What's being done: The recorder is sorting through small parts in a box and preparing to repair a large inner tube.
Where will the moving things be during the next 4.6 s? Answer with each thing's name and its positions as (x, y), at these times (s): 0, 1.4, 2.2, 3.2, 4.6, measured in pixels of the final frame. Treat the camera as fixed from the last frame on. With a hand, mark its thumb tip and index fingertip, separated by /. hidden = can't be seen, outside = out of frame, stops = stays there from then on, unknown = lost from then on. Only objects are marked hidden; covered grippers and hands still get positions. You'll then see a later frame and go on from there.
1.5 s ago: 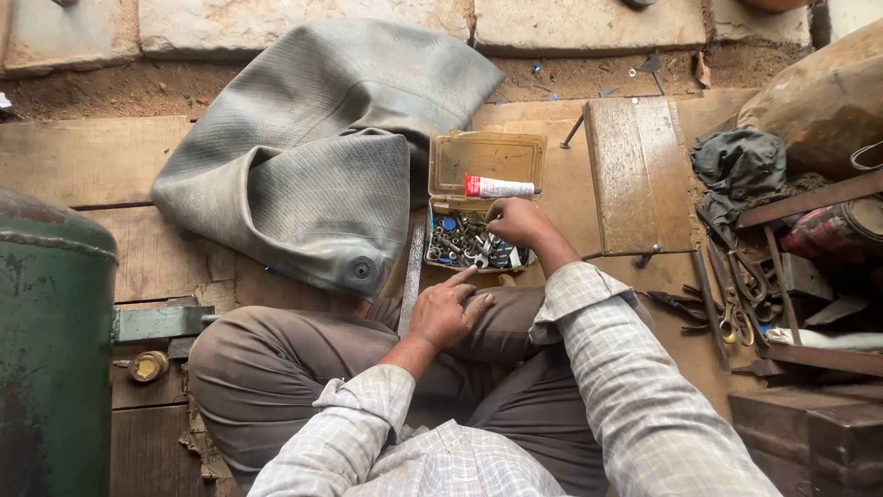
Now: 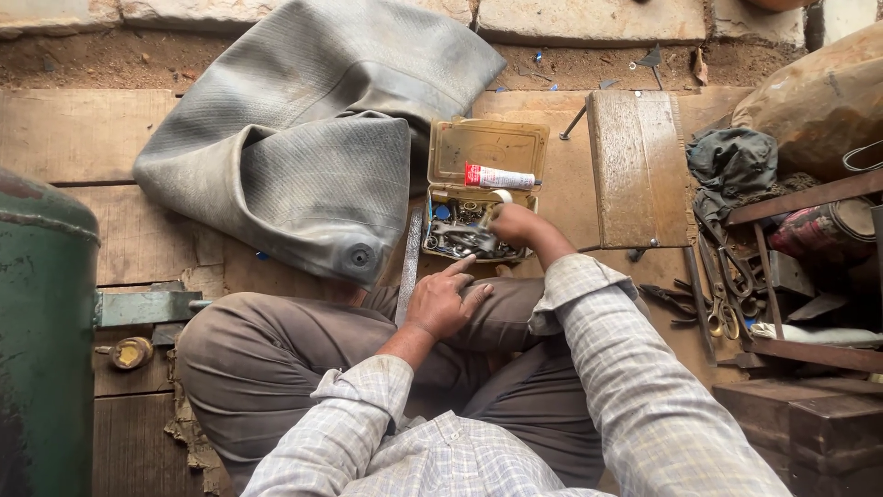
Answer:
right hand: (496, 228)/(501, 235) (528, 204)/(515, 206) (507, 234)/(489, 236) (505, 226)/(505, 216) (531, 209)/(542, 201)

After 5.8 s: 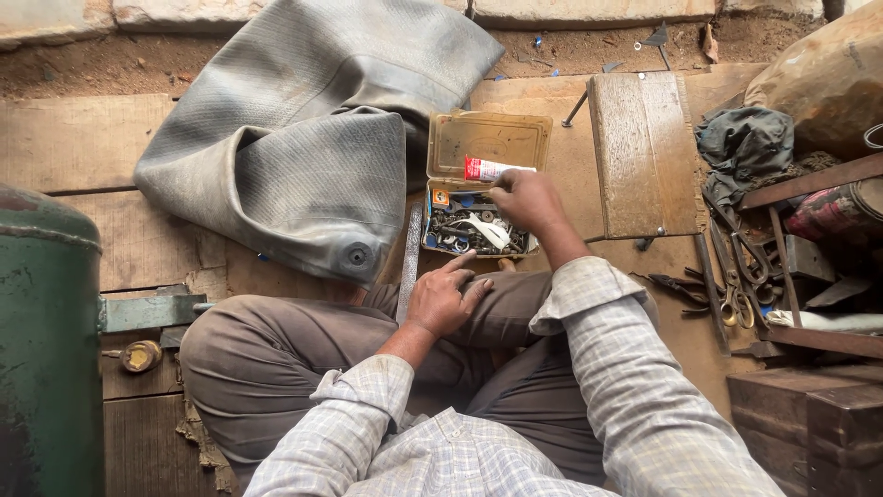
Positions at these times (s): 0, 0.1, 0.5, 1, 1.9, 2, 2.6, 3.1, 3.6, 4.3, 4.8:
right hand: (495, 195)/(496, 196) (480, 195)/(483, 190) (472, 202)/(468, 196) (469, 223)/(464, 220) (486, 199)/(507, 198) (491, 198)/(497, 194) (497, 205)/(500, 202) (493, 195)/(499, 193) (488, 194)/(497, 197) (505, 193)/(512, 193) (496, 186)/(501, 185)

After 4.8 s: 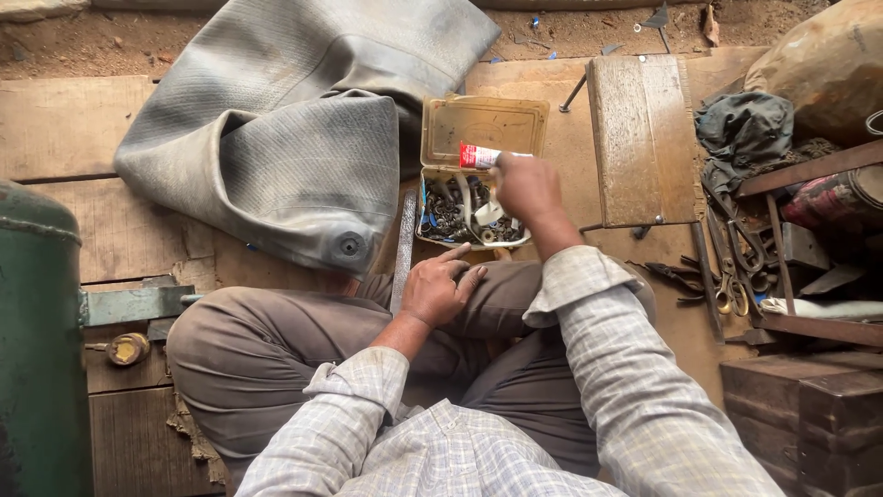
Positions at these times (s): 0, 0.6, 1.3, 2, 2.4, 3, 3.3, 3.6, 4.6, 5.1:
right hand: (492, 174)/(498, 173) (522, 196)/(525, 191) (513, 178)/(518, 174) (518, 209)/(521, 204) (511, 212)/(513, 207) (517, 209)/(524, 200) (508, 230)/(511, 217) (510, 227)/(511, 217) (512, 145)/(514, 137) (513, 190)/(510, 184)

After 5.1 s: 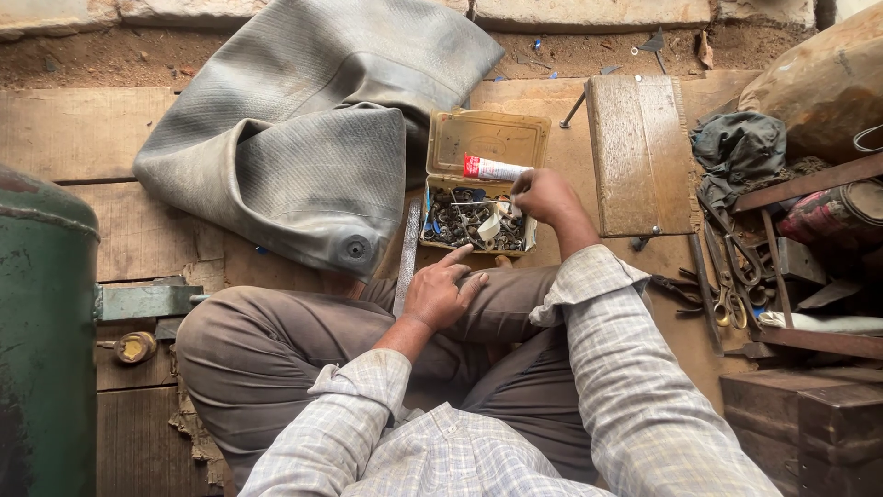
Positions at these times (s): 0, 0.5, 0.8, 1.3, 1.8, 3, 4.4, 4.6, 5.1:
black rubber strip with white backing: hidden hidden hidden hidden hidden (483, 178) (469, 198) stops
left hand: (484, 278)/(468, 275) (484, 278)/(468, 275) (482, 280)/(467, 275) (483, 279)/(466, 273) (483, 278)/(466, 273) (488, 277)/(475, 276) (475, 239)/(462, 214) (478, 235)/(462, 209) (469, 225)/(460, 211)
right hand: (514, 200)/(512, 193) (489, 214)/(487, 199) (498, 217)/(493, 213) (482, 221)/(481, 197) (467, 220)/(471, 215) (487, 174)/(483, 168) (474, 176)/(472, 174) stops

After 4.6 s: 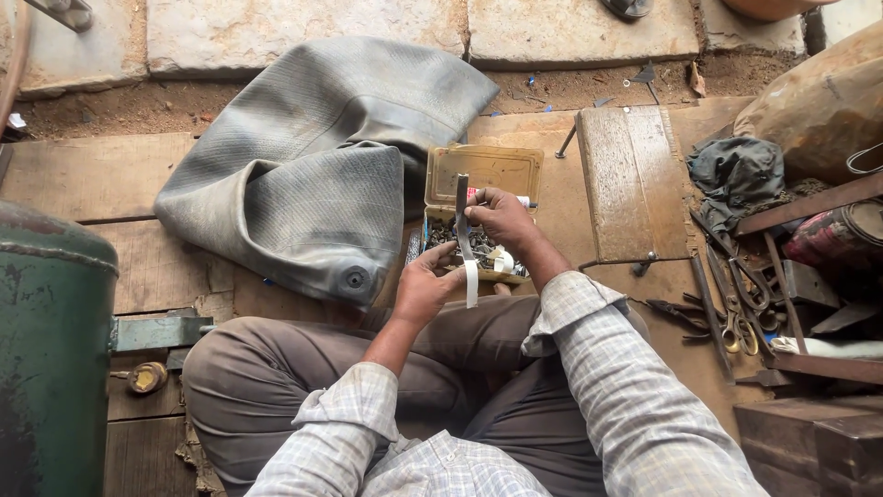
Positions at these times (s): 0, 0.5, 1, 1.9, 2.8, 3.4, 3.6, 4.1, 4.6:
black rubber strip with white backing: (464, 237) (459, 238) (454, 241) (461, 225) (450, 221) (451, 218) (454, 220) (467, 217) (472, 214)
left hand: (470, 270)/(456, 244) (460, 260)/(453, 247) (458, 260)/(458, 253) (437, 255)/(447, 239) (438, 248)/(438, 246) (439, 246)/(441, 248) (442, 247)/(445, 249) (450, 251)/(451, 253) (439, 230)/(451, 242)
right hand: (466, 210)/(464, 208) (463, 213)/(461, 211) (460, 207)/(461, 203) (465, 222)/(465, 223) (459, 229)/(454, 225) (452, 229)/(447, 223) (448, 235)/(445, 234) (464, 212)/(464, 214) (469, 206)/(468, 209)

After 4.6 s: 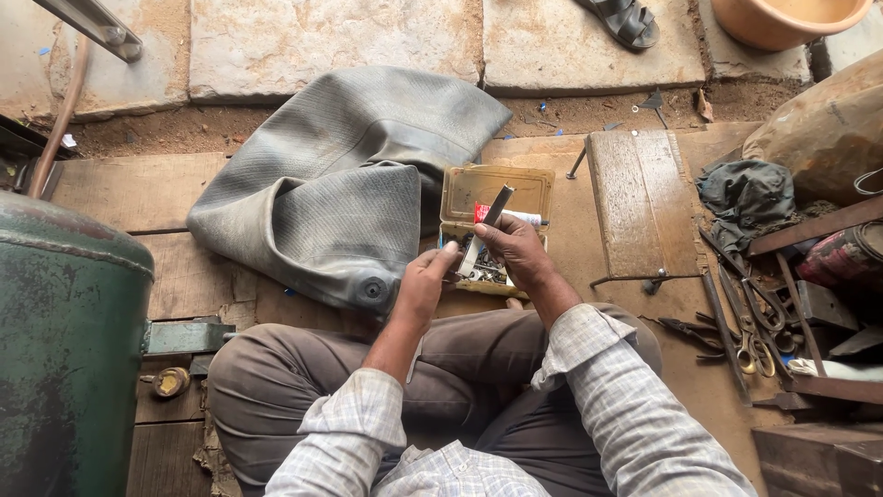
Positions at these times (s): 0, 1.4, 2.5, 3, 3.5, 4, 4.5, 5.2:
black rubber strip with white backing: (483, 232) (479, 225) (468, 254) (440, 261) (449, 254) (458, 249) (444, 239) (445, 249)
black rubber strip with curled white backing: (512, 281) (512, 281) (512, 281) (507, 272) (501, 242) (494, 246) (483, 256) (475, 248)
left hand: (452, 247)/(463, 259) (462, 255)/(465, 258) (467, 263)/(469, 262) (440, 262)/(441, 259) (449, 256)/(456, 250) (459, 250)/(465, 246) (445, 247)/(448, 242) (449, 250)/(452, 245)
right hand: (480, 225)/(480, 228) (471, 239)/(468, 237) (471, 247)/(471, 250) (510, 279)/(517, 277) (505, 235)/(502, 244) (502, 241)/(495, 246) (494, 228)/(486, 234) (475, 248)/(466, 245)

